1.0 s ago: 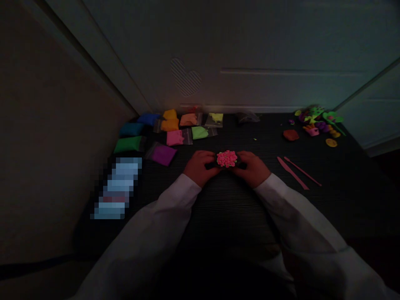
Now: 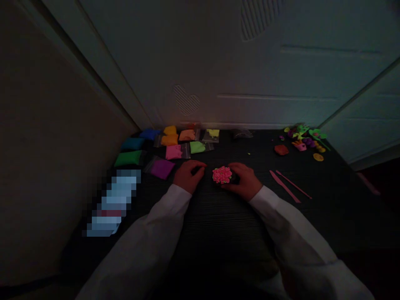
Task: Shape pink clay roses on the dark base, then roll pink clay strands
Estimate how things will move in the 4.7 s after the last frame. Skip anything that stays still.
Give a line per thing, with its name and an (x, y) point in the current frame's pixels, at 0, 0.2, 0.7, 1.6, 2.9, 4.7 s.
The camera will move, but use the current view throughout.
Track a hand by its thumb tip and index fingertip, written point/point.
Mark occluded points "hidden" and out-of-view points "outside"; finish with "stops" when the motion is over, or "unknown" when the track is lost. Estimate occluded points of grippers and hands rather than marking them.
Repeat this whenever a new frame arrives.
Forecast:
pink clay rose bouquet on dark base: (222, 176) (221, 176) (245, 154) (243, 158) (248, 156) (249, 158)
left hand: (204, 169)/(206, 167) (204, 168)/(206, 167) (204, 168)/(206, 166) (205, 168)/(206, 167) (205, 169)/(206, 167) (235, 164)/(235, 149)
right hand: (223, 186)/(225, 170) (222, 184)/(222, 170) (243, 161)/(246, 155) (240, 166)/(243, 157) (243, 163)/(248, 155) unknown

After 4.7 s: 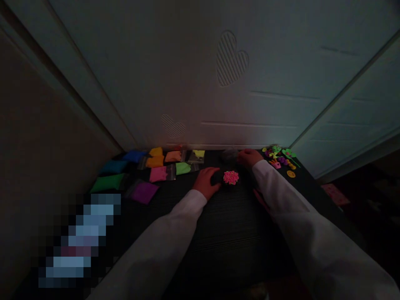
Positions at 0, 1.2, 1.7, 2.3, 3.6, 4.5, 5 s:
left hand: (220, 184)/(219, 169) (187, 193)/(183, 180) (198, 203)/(195, 199) (197, 202)/(197, 199) (187, 195)/(184, 181) (190, 196)/(190, 191) (194, 199)/(194, 196)

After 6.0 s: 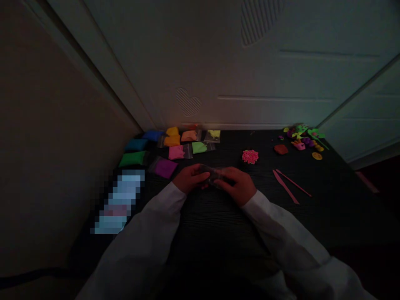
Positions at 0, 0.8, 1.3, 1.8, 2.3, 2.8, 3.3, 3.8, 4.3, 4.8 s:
clear bag of black clay: (211, 174) (204, 168) (209, 173) (211, 175) (190, 156) (193, 154) (193, 153) (193, 154) (193, 154) (204, 163)
small lump of black clay: hidden (245, 165) (238, 167) (231, 168) (225, 169) (219, 178) (219, 188) hidden hidden hidden
left hand: (210, 175)/(210, 173) (201, 166)/(199, 163) (207, 170)/(204, 168) (212, 177)/(211, 173) (187, 155)/(187, 153) (187, 155)/(188, 154) (187, 155)/(188, 153) (187, 155)/(188, 153) (188, 155)/(188, 154) (202, 169)/(198, 160)
right hand: (217, 182)/(214, 173) (250, 162)/(247, 161) (224, 178)/(220, 172) (218, 182)/(213, 179) (230, 173)/(226, 167) (223, 182)/(218, 174) (214, 194)/(217, 188) (219, 192)/(215, 190) (217, 192)/(213, 184) (216, 197)/(217, 185)

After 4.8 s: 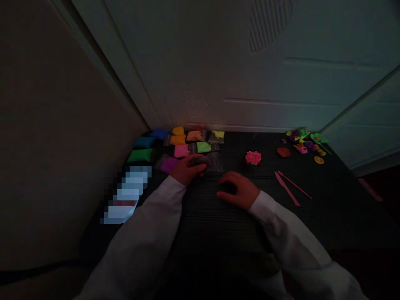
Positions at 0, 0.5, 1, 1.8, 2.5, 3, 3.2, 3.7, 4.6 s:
pink clay rose bouquet on dark base: (253, 158) (253, 158) (253, 158) (253, 158) (253, 158) (253, 158) (253, 158) (255, 160) (246, 155)
clear bag of black clay: (209, 162) (215, 173) (216, 171) (264, 137) (257, 141) stops
left hand: (207, 168)/(203, 159) (216, 179)/(216, 170) (216, 178)/(214, 170) (220, 193)/(223, 174) (217, 176)/(216, 172) (215, 173)/(210, 172) (212, 167)/(212, 166) (214, 173)/(216, 163) (213, 173)/(215, 164)
right hand: (219, 195)/(220, 183) (229, 175)/(225, 173) (228, 175)/(226, 174) (271, 151)/(268, 152) (275, 141)/(276, 139) (225, 183)/(223, 177) (237, 179)/(237, 179) (246, 165)/(262, 151) (247, 164)/(254, 146)

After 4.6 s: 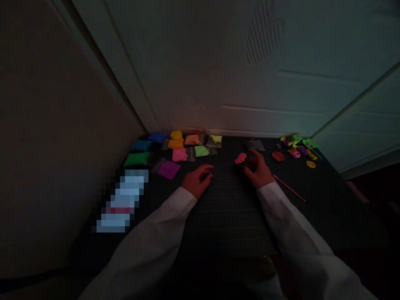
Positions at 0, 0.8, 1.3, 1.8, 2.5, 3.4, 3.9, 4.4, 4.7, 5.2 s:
pink clay rose bouquet on dark base: (243, 159) (241, 159) (222, 172) (218, 178) (219, 179) (219, 178) (219, 178) (219, 178) (222, 172) (221, 172)
left hand: (211, 177)/(213, 168) (212, 176)/(213, 168) (212, 172)/(214, 163) (216, 179)/(216, 171) (216, 181)/(219, 173) (217, 179)/(220, 171) (219, 184)/(220, 171) (219, 182)/(220, 171) (217, 186)/(217, 161) (221, 185)/(220, 165)
right hand: (244, 168)/(251, 151) (244, 168)/(248, 154) (233, 182)/(232, 168) (230, 189)/(227, 174) (230, 191)/(228, 180) (228, 189)/(228, 181) (228, 188)/(227, 182) (228, 188)/(227, 182) (229, 184)/(232, 178) (226, 185)/(234, 174)

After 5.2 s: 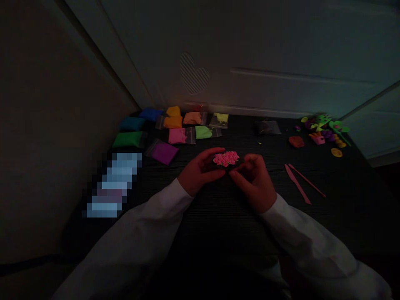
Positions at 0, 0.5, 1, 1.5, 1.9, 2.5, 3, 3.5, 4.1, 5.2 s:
pink clay rose bouquet on dark base: (226, 161) (222, 162) (228, 165) (229, 174) (227, 176) (225, 176) (223, 172) (224, 165) stops
left hand: (224, 175)/(225, 150) (219, 165)/(224, 155) (225, 179)/(225, 157) (223, 190)/(225, 158) (223, 194)/(230, 162) (223, 194)/(226, 165) (224, 187)/(227, 167) (226, 180)/(230, 165) (225, 174)/(230, 164) (224, 178)/(224, 162)
right hand: (231, 176)/(242, 162) (234, 173)/(246, 165) (243, 177)/(247, 159) (235, 191)/(244, 161) (232, 194)/(240, 164) (234, 194)/(237, 165) (234, 191)/(238, 163) (235, 181)/(237, 163) (235, 180)/(237, 163) (230, 177)/(230, 169)

